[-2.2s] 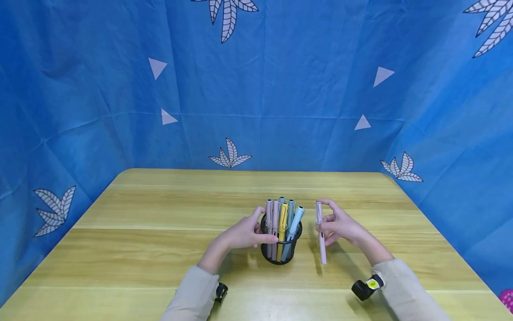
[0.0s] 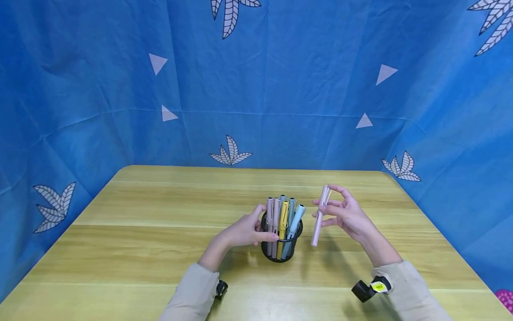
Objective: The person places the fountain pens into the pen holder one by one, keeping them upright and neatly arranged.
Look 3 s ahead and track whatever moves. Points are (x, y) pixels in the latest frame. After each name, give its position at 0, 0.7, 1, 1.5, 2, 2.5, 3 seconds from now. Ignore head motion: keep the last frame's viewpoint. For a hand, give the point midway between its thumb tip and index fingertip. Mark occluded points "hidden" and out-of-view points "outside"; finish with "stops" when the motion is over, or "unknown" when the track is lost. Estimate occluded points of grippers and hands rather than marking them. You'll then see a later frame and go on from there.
light pink fountain pen: (321, 216) (313, 209) (311, 207) (308, 206) (303, 208) (296, 215) (291, 227)
right hand: (324, 196) (321, 190) (322, 188) (318, 186) (311, 190) (301, 196) (298, 202)

